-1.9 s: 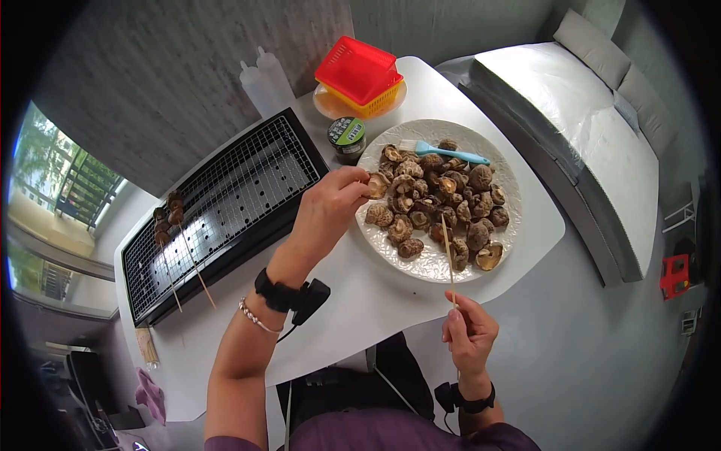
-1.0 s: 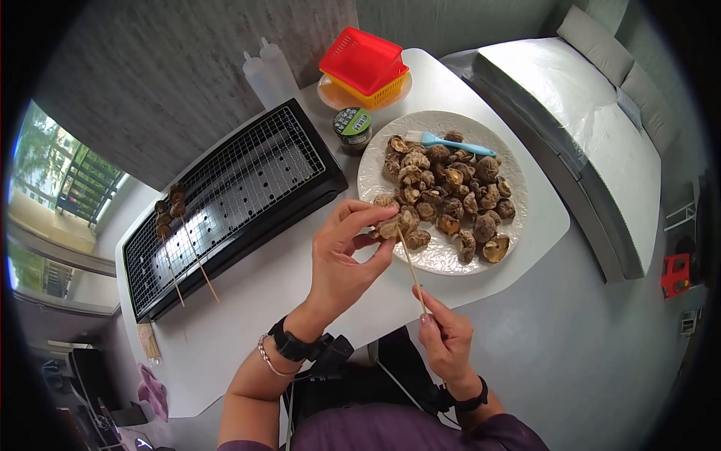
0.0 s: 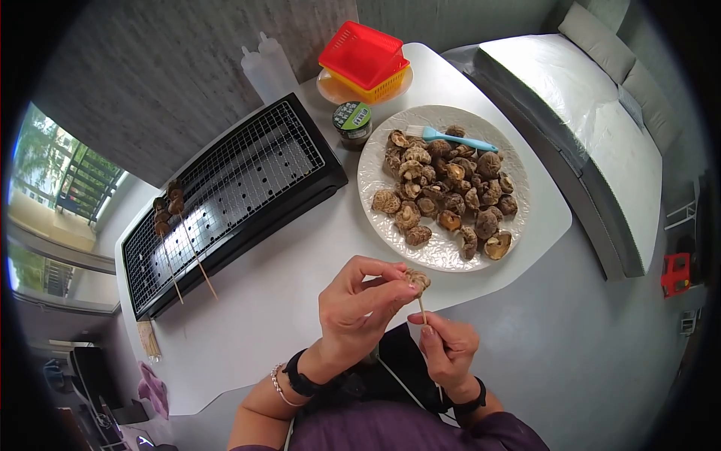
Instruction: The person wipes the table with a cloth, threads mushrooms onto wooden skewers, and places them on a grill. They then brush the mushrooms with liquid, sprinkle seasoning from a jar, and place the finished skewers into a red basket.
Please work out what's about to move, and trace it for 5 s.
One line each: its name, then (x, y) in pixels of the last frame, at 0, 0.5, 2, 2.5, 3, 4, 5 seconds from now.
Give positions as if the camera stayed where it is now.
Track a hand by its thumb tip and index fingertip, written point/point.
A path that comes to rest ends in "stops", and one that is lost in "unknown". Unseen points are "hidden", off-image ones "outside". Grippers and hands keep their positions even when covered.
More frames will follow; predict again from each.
wooden skewer: (422, 311) (420, 321) (463, 292) (464, 286) (442, 285) (439, 316) (443, 294)
pale cracked shiitake mushroom: (416, 280) (413, 289) (457, 277) (458, 273) (437, 270) (434, 308) (438, 289)
small cracked shiitake mushroom: hidden hidden hidden (435, 204) (428, 238) (428, 280) (436, 279)
left hand: (409, 295)/(413, 286) (401, 307)/(417, 299) (417, 201)/(420, 197) (429, 214)/(432, 195) (428, 251)/(426, 222) (418, 297)/(429, 285) (419, 299)/(449, 260)
right hand: (423, 326)/(413, 314) (419, 331)/(407, 323) (461, 304)/(452, 291) (465, 298)/(452, 288) (442, 298)/(433, 280) (444, 325)/(440, 341) (445, 308)/(444, 296)

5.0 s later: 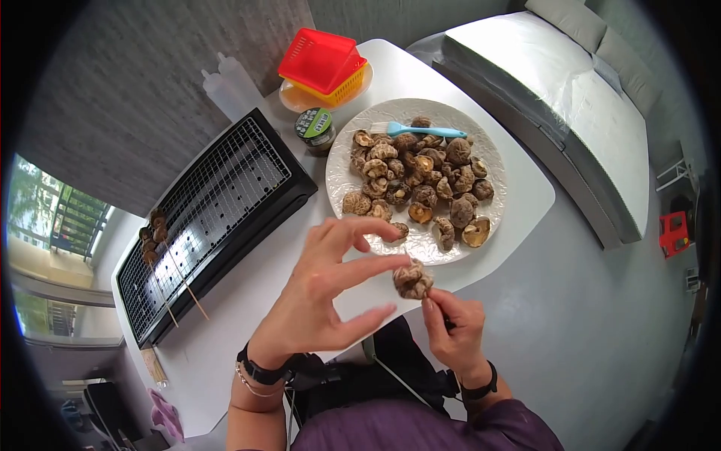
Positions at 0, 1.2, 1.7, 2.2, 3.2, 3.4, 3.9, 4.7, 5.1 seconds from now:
wooden skewer: (419, 291) (446, 268) (418, 280) (412, 293) (403, 298) (405, 298) (405, 308) (402, 312) (392, 292)
pale cracked shiitake mushroom: (413, 286) (443, 263) (414, 276) (409, 289) (399, 295) (400, 293) (402, 304) (398, 309) (391, 291)
small cracked shiitake mushroom: (410, 276) (440, 251) (409, 261) (402, 273) (391, 282) (392, 280) (392, 292) (391, 298) (383, 281)
brown shiitake mushroom: (420, 212) (421, 208) (399, 236) (386, 250) (368, 249) (378, 256) (381, 275) (381, 283) (374, 265)
left hand: (387, 300)/(410, 258) (419, 217)/(421, 201) (398, 251)/(400, 223) (386, 261)/(380, 244) (367, 258)/(365, 228) (376, 267)/(368, 246) (373, 281)/(376, 272) (366, 289)/(376, 283) (361, 282)/(338, 221)
right hand: (423, 304)/(420, 292) (451, 283)/(440, 275) (425, 292)/(414, 285) (420, 308)/(409, 295) (412, 314)/(404, 303) (412, 313)/(401, 299) (411, 322)/(401, 310) (408, 322)/(400, 317) (399, 309)/(388, 305)

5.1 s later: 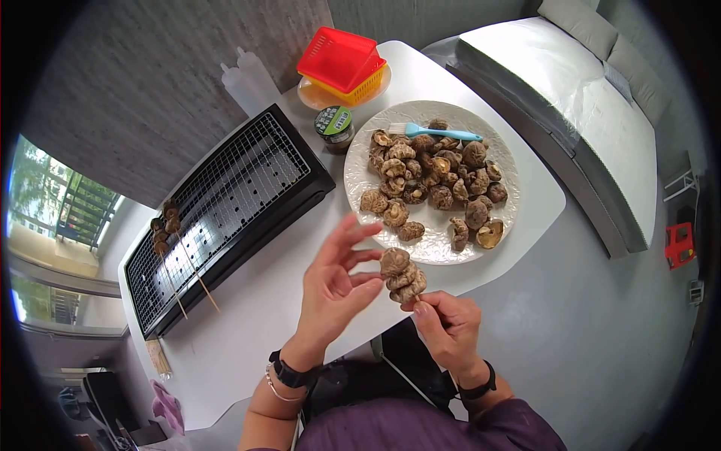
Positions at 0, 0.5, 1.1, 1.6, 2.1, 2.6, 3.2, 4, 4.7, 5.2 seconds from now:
wooden skewer: (410, 289) (396, 294) (399, 289) (389, 302) (392, 294) (385, 298) (381, 295) (383, 299) (377, 298) (368, 299)
pale cracked shiitake mushroom: (409, 288) (402, 296) (407, 297) (399, 310) (399, 300) (392, 304) (387, 301) (392, 305) (386, 304) (378, 309)
small cracked shiitake mushroom: (401, 277) (380, 272) (399, 287) (389, 302) (389, 293) (379, 287) (374, 284) (378, 292) (371, 292) (363, 297)
brown shiitake mushroom: (394, 262) (370, 261) (376, 258) (366, 273) (372, 275) (364, 278) (364, 272) (363, 278) (359, 274) (344, 236)
left hand: (382, 277)/(361, 217) (402, 295)/(391, 252) (385, 283)/(391, 253) (367, 277)/(377, 255) (398, 305)/(389, 262) (370, 289)/(377, 253) (353, 280)/(359, 249) (373, 294)/(380, 264) (351, 289)/(357, 252) (301, 261)/(324, 240)
right hand: (416, 306)/(405, 302) (409, 311)/(397, 311) (411, 311)/(399, 311) (401, 327)/(395, 326) (399, 317)/(395, 317) (391, 322)/(389, 324) (388, 320)/(387, 322) (387, 320)/(383, 320) (382, 325)/(377, 324) (376, 327)/(375, 331)

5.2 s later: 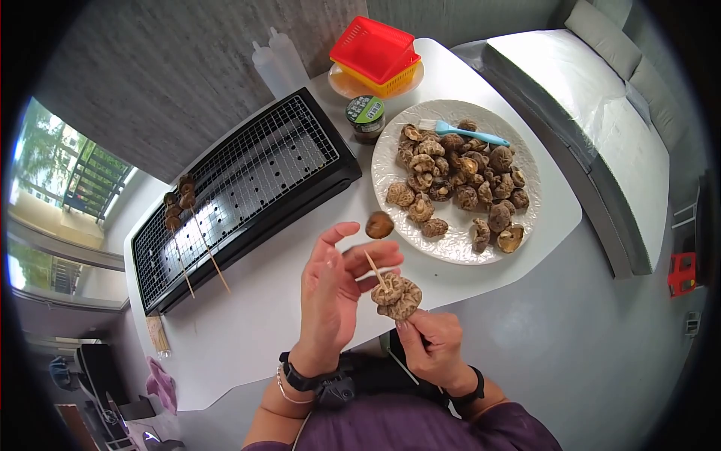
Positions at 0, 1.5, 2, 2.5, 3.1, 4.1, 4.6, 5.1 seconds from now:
wooden skewer: (392, 292) (364, 290) (367, 294) (369, 294) (374, 299) (366, 293) (367, 286) (340, 285)
pale cracked shiitake mushroom: (401, 302) (372, 296) (375, 300) (378, 298) (380, 303) (371, 283) (366, 282) (333, 286)
small cracked shiitake mushroom: (388, 290) (362, 286) (365, 290) (367, 287) (371, 291) (348, 279) (350, 271) (325, 269)
brown shiitake mushroom: (379, 225) (341, 251) (346, 251) (354, 258) (359, 265) (340, 254) (345, 244) (319, 243)
left hand: (333, 246)/(356, 227) (330, 261)/(331, 243) (331, 268)/(322, 258) (336, 269)/(329, 261) (343, 280)/(341, 273) (354, 291)/(363, 270) (342, 285)/(351, 264) (318, 299)/(328, 268)
right hand: (398, 321)/(396, 325) (374, 312)/(373, 315) (376, 318)/(377, 321) (379, 317)/(379, 319) (383, 318)/(378, 321) (381, 324)/(369, 298) (383, 316)/(367, 298) (359, 318)/(343, 308)

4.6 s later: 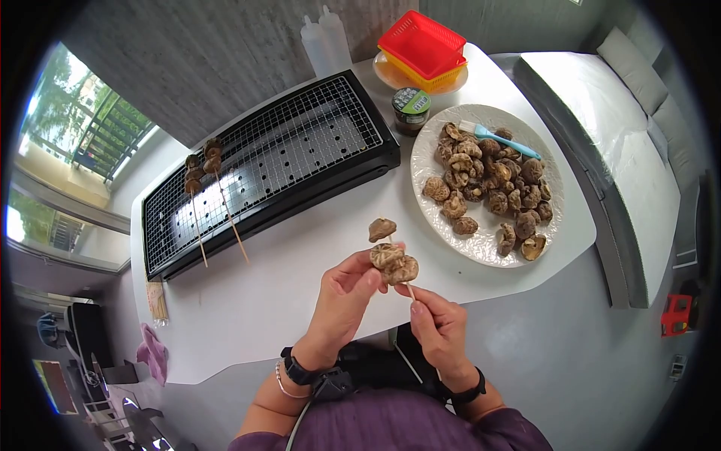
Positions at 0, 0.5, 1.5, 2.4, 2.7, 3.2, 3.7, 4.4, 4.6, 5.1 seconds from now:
wooden skewer: (401, 274) (376, 269) (254, 149) (258, 159) stops
pale cracked shiitake mushroom: (401, 269) (371, 268) (252, 132) stops
small cracked shiitake mushroom: (385, 257) (364, 251) (251, 122) (250, 128) stops
brown shiitake mushroom: (382, 229) (360, 223) (251, 113) (249, 120) stops
left hand: (383, 269)/(391, 249) (358, 280)/(368, 250) (213, 316)/(207, 294) (163, 271)/(161, 269) (165, 263)/(163, 262) (177, 272)/(167, 262) (169, 264)/(166, 252) (174, 264)/(167, 252) stops
right hand: (413, 305)/(400, 286) (392, 305)/(375, 293) (258, 170)/(262, 165) (323, 165)/(328, 160) (325, 167)/(330, 163) (321, 166)/(330, 164) (331, 185)/(329, 168) (349, 181)/(346, 165) (375, 181)/(373, 164) (366, 185)/(357, 155)

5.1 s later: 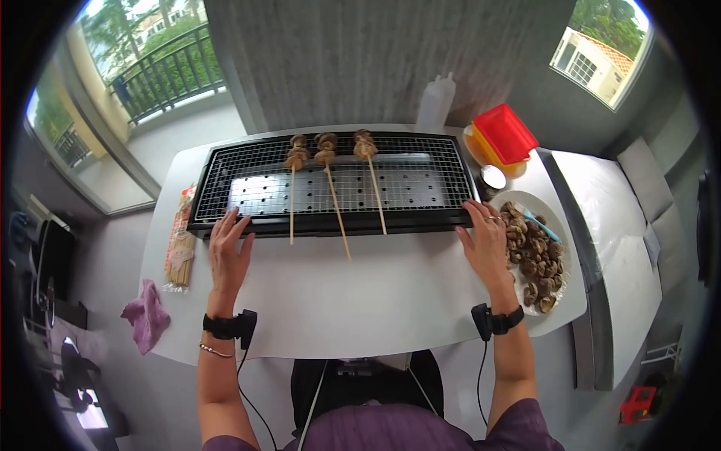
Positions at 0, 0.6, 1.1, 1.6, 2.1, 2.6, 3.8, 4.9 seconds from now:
wooden skewer: (373, 175) (373, 171) (386, 180) (385, 191) (384, 194) (384, 194) (380, 189) (395, 206)
pale cracked shiitake mushroom: (365, 151) (367, 152) (380, 162) (381, 172) (383, 175) (382, 175) (374, 173) (394, 182)
small cracked shiitake mushroom: (364, 143) (365, 143) (378, 152) (380, 162) (382, 164) (381, 165) (371, 162) (393, 172)
brown shiitake mushroom: (363, 135) (364, 137) (378, 144) (378, 153) (381, 155) (380, 155) (369, 153) (394, 164)
wooden skewer with mushrooms: (294, 177) (293, 176) (283, 193) (283, 193) (283, 193) (298, 200) stops
wooden skewer with mushrooms: (331, 182) (331, 182) (331, 182) (340, 194) (341, 201) (341, 201) (342, 198) (346, 210)
left hand: (249, 235)/(247, 218) (291, 223)/(302, 233) (303, 263)/(332, 276) (359, 271)/(365, 266) (291, 264)/(306, 263) (295, 248)/(305, 246) (352, 274)/(360, 271) (338, 313)/(341, 306)
right hand: (465, 229)/(469, 206) (383, 216)/(377, 230) (396, 239)/(390, 243) (390, 257)/(382, 255) (390, 258)/(382, 257) (389, 257)/(380, 250) (395, 246)/(388, 247) (449, 321)/(438, 318)

